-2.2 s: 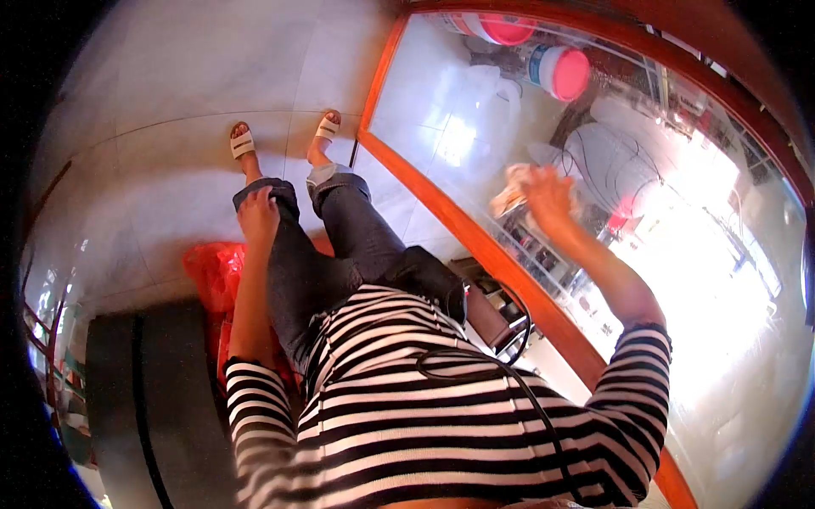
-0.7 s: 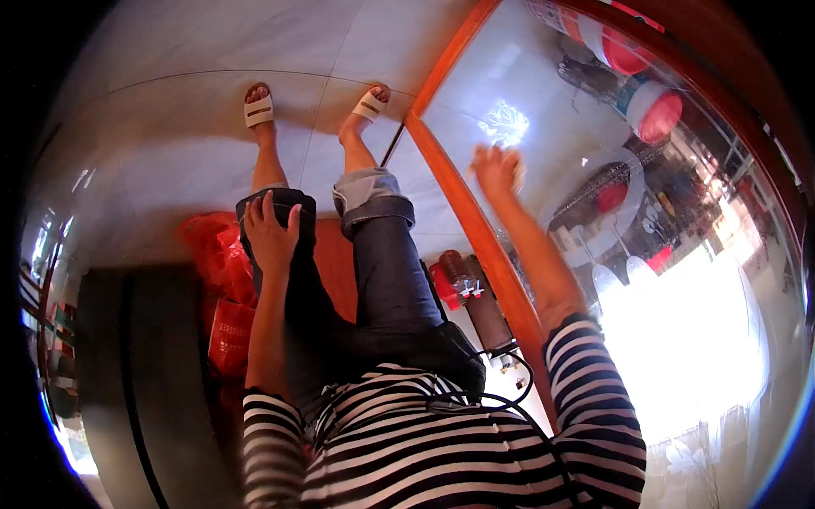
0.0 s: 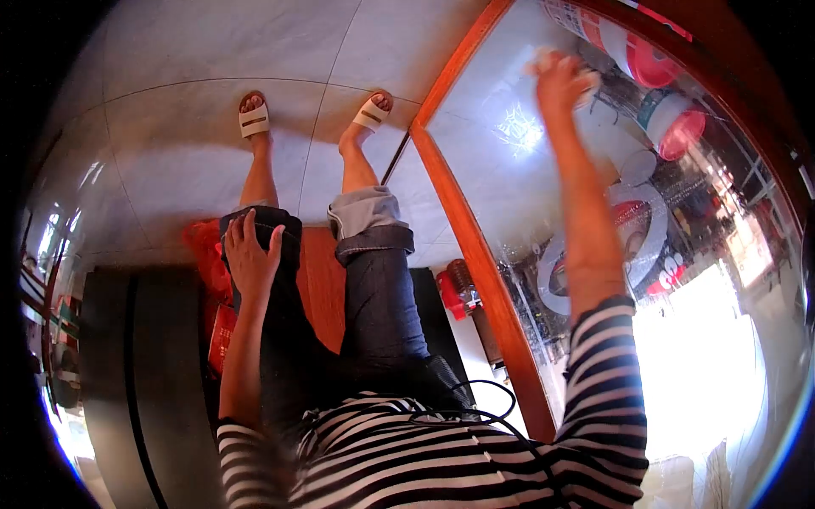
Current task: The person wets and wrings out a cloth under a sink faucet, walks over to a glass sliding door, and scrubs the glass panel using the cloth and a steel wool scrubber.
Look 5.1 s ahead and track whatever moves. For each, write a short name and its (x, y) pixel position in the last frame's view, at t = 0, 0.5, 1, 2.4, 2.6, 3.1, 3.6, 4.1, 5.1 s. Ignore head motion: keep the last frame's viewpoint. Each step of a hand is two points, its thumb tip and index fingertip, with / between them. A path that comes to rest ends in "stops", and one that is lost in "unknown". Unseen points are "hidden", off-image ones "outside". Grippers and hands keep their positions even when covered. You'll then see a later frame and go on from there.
crumpled off-white cloth: (564, 79) (565, 58) (446, 140) hidden (488, 36) (441, 136) (525, 61) (445, 131) (435, 173)
left hand: (278, 227)/(249, 212) (279, 224)/(252, 208) (279, 225)/(252, 210) (283, 212)/(259, 192) (280, 213)/(257, 194) (284, 225)/(258, 208) (276, 230)/(253, 214) (268, 236)/(245, 221) (269, 242)/(246, 225)
right hand: (548, 75)/(551, 65) (544, 50)/(555, 44) (440, 138)/(444, 131) outside (479, 38)/(482, 31) (429, 144)/(427, 136) (508, 61)/(510, 53) (428, 145)/(433, 135) (414, 184)/(416, 181)

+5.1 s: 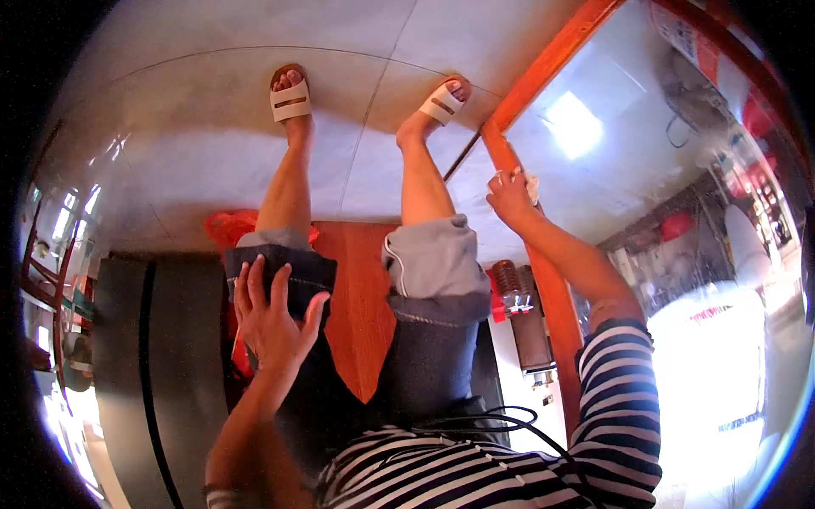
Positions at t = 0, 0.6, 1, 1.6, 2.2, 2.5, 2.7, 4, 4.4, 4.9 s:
crumpled off-white cloth: (522, 190) (551, 72) (507, 171) (562, 332) (513, 435) (516, 425) (522, 431) (568, 447) (606, 403) (618, 351)
left hand: (319, 295)/(283, 269) (310, 283)/(282, 255) (325, 286)/(293, 262) (340, 338)/(309, 312) (233, 420)/(216, 390) (160, 407)/(144, 387) (240, 429)/(225, 411) (581, 451)/(572, 434) (619, 405)/(616, 396) (632, 352)/(624, 337)
right hand: (496, 200)/(496, 196) (528, 76)/(532, 67) (485, 175)/(487, 170) (540, 329)/(541, 324) (512, 438)/(514, 427) (520, 427)/(516, 422) (526, 435)/(527, 426) (568, 462)/(586, 446) (583, 398)/(587, 385) (582, 373)/(582, 363)

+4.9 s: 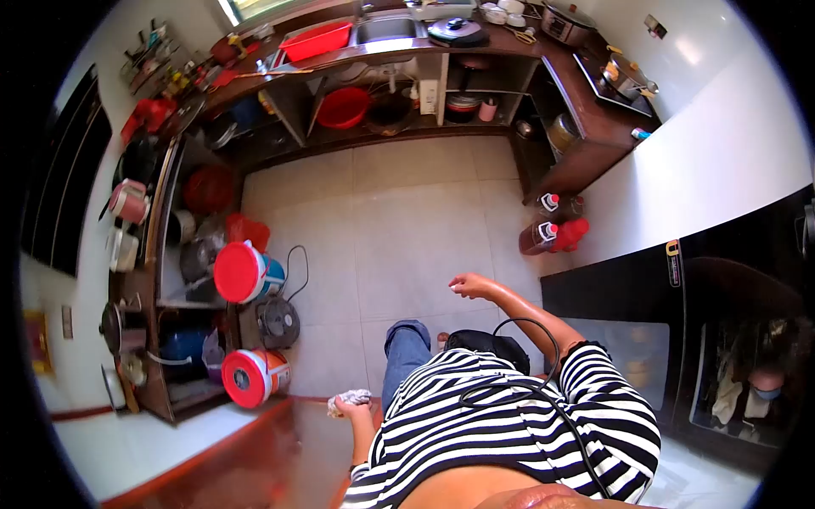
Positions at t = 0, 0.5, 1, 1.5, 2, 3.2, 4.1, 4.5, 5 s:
crumpled off-white cloth: (349, 402) (308, 265) (309, 171) (325, 133) (324, 148) (363, 219) (348, 200) (333, 190) (302, 195)
gray steel wool scrubber: hidden hidden hidden (392, 50) (395, 42) (360, 27) (367, 25) (368, 23) (353, 22)
left hand: (337, 394)/(346, 392) (300, 256)/(304, 258) (307, 163)/(302, 170) (319, 128)/(320, 137) (317, 141)/(314, 159) (354, 215)/(356, 233) (339, 194)/(339, 216) (324, 185)/(321, 206) (295, 189)/(296, 209)
right hand: (451, 289)/(449, 286) (457, 188)/(458, 189) (407, 75)/(408, 74) (390, 49)/(396, 47) (393, 45)/(399, 41) (359, 33)/(361, 26) (368, 28)/(372, 23) (370, 24)/(375, 20) (349, 26)/(359, 22)

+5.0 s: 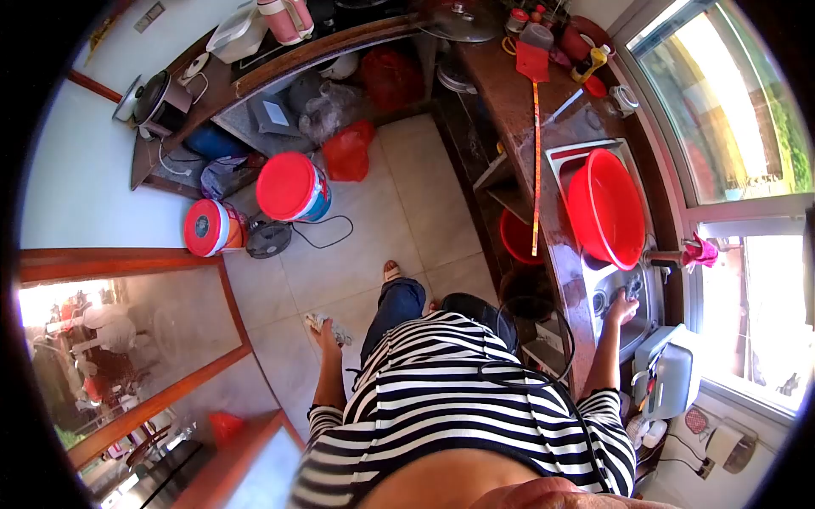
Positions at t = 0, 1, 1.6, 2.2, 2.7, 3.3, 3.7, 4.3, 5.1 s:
crumpled off-white cloth: (329, 330) (352, 389) (338, 443) (255, 462) (202, 454) (186, 446) (169, 438) (160, 381) (190, 370)
gray steel wool scrubber: (630, 290) (342, 193) (231, 317) (187, 428) (172, 437) (152, 389) (152, 369) (173, 346) (199, 330)
left hand: (330, 323)/(316, 322) (341, 386)/(339, 397) (329, 444)/(339, 450) (248, 462)/(260, 467) (199, 452)/(201, 455) (184, 444)/(186, 443) (165, 435)/(166, 435) (157, 379)/(161, 379) (187, 368)/(193, 369)
right hand: (623, 288)/(631, 299) (352, 190)/(348, 180) (234, 312)/(225, 309) (186, 422)/(181, 422) (173, 434)/(168, 430) (151, 388)/(150, 382) (151, 368)/(150, 364) (171, 346)/(173, 344) (199, 333)/(200, 328)

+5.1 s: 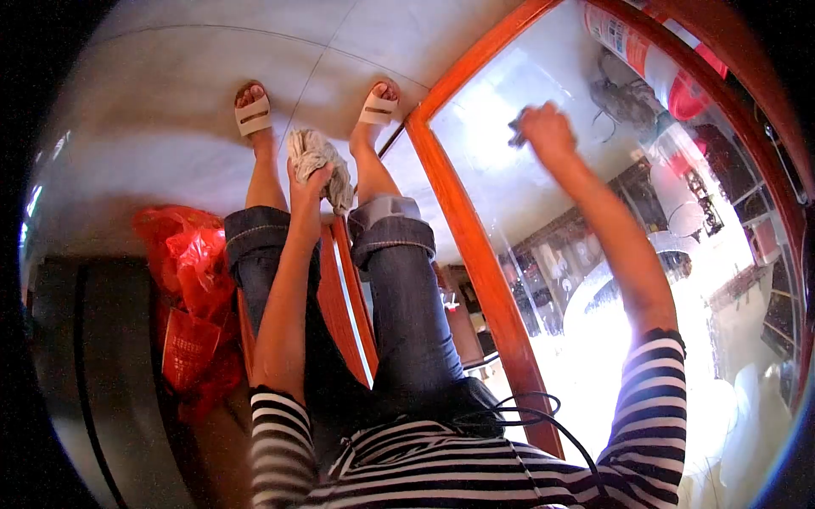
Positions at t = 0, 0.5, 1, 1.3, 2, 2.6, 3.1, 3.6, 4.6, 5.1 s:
crumpled off-white cloth: (318, 165) (317, 151) (321, 143) (323, 147) (327, 141) (331, 142) (326, 140) (337, 138) (325, 141) (319, 145)
gray steel wool scrubber: (521, 130) (540, 62) (513, 76) (516, 69) (474, 118) (534, 33) (521, 34) (460, 122) (479, 96) (465, 114)
left hand: (330, 166)/(309, 151) (329, 152)/(309, 136) (334, 149)/(312, 135) (334, 156)/(316, 142) (339, 144)/(318, 131) (343, 145)/(321, 132) (338, 145)/(322, 134) (346, 141)/(328, 129) (336, 146)/(321, 133) (332, 148)/(316, 131)
right hand: (520, 142)/(520, 123) (547, 70)/(544, 66) (513, 78)/(516, 79) (518, 72)/(521, 73) (486, 106)/(486, 103) (540, 34)/(545, 31) (524, 32)/(526, 30) (435, 114)/(437, 100) (457, 90)/(458, 82) (435, 110)/(440, 106)

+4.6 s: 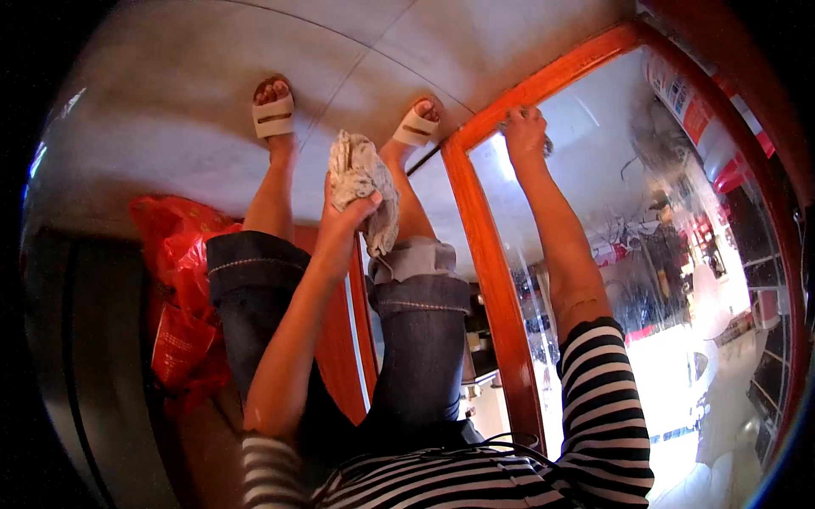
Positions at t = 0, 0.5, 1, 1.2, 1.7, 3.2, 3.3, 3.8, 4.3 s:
crumpled off-white cloth: (362, 182) (355, 187) (355, 187) (349, 184) (344, 187) (354, 178) (355, 181) (307, 274) (336, 494)
gray steel wool scrubber: (530, 135) (509, 150) (610, 109) (596, 180) (731, 196) (495, 183) (539, 142) (566, 199) (610, 384)
left hand: (377, 196)/(356, 166) (372, 198)/(351, 165) (369, 202)/(352, 169) (357, 195)/(345, 164) (350, 201)/(342, 165) (365, 186)/(349, 152) (363, 198)/(348, 164) (298, 284)/(310, 256) outside/(316, 472)
right hand: (507, 124)/(510, 115) (476, 139)/(483, 135) (616, 112)/(625, 114) (604, 181)/(607, 182) (729, 201)/(738, 201) (494, 178)/(498, 178) (538, 140)/(542, 139) (571, 198)/(574, 193) (601, 386)/(617, 372)

